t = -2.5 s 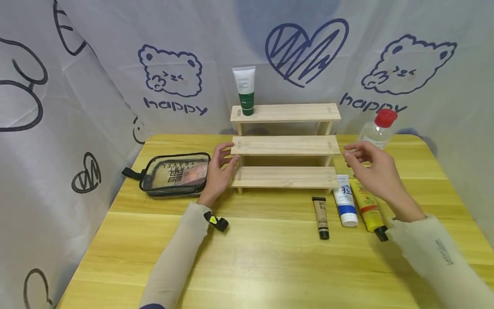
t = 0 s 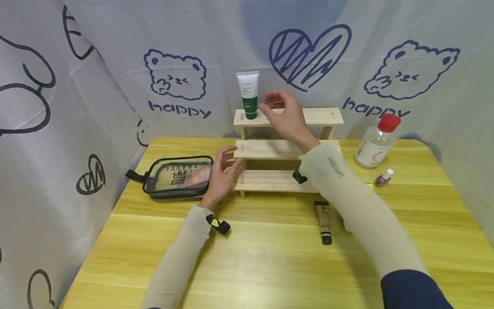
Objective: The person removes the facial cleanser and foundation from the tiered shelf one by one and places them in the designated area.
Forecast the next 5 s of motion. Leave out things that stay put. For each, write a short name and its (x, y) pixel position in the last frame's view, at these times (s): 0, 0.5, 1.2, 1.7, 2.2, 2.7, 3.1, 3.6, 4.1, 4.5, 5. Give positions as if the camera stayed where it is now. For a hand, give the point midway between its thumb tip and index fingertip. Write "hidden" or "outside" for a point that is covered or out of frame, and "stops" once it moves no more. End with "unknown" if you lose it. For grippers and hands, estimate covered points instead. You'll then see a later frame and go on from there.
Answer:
white and green facial cleanser tube: (249, 95) (249, 95) (250, 95) (253, 94) (260, 92) (278, 97) (293, 108) (317, 121) (340, 136) (362, 148) (383, 169)
right hand: (260, 104) (253, 97) (249, 96) (252, 95) (258, 94) (275, 99) (290, 111) (311, 121) (333, 135) (355, 145) (375, 168)

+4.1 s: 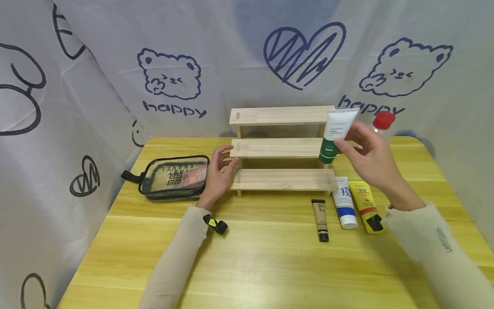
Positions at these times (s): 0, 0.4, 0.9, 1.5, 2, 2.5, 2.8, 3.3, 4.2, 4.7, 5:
white and green facial cleanser tube: (336, 135) (358, 146) (379, 167) (391, 187) (393, 198) (392, 206) (392, 209) stops
right hand: (329, 133) (350, 144) (371, 166) (382, 185) (384, 194) (386, 199) (388, 200) (386, 200) (393, 194) (373, 189) (351, 195)

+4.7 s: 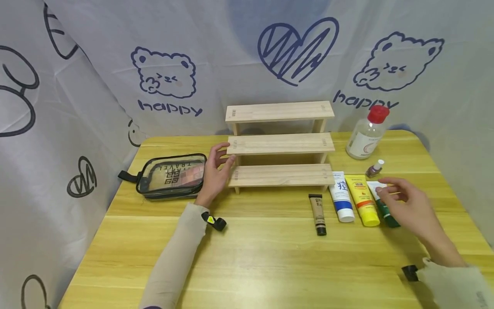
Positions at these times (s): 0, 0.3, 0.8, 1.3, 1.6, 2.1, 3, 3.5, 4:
beige foundation tube with black cap: (318, 215) (318, 215) (318, 215) (318, 215) (317, 213) (318, 215) (326, 236) (333, 244) (350, 247)
right hand: (368, 183) (347, 189) (324, 198) (314, 207) (309, 212) (307, 217) (315, 242) (330, 254) (345, 254)

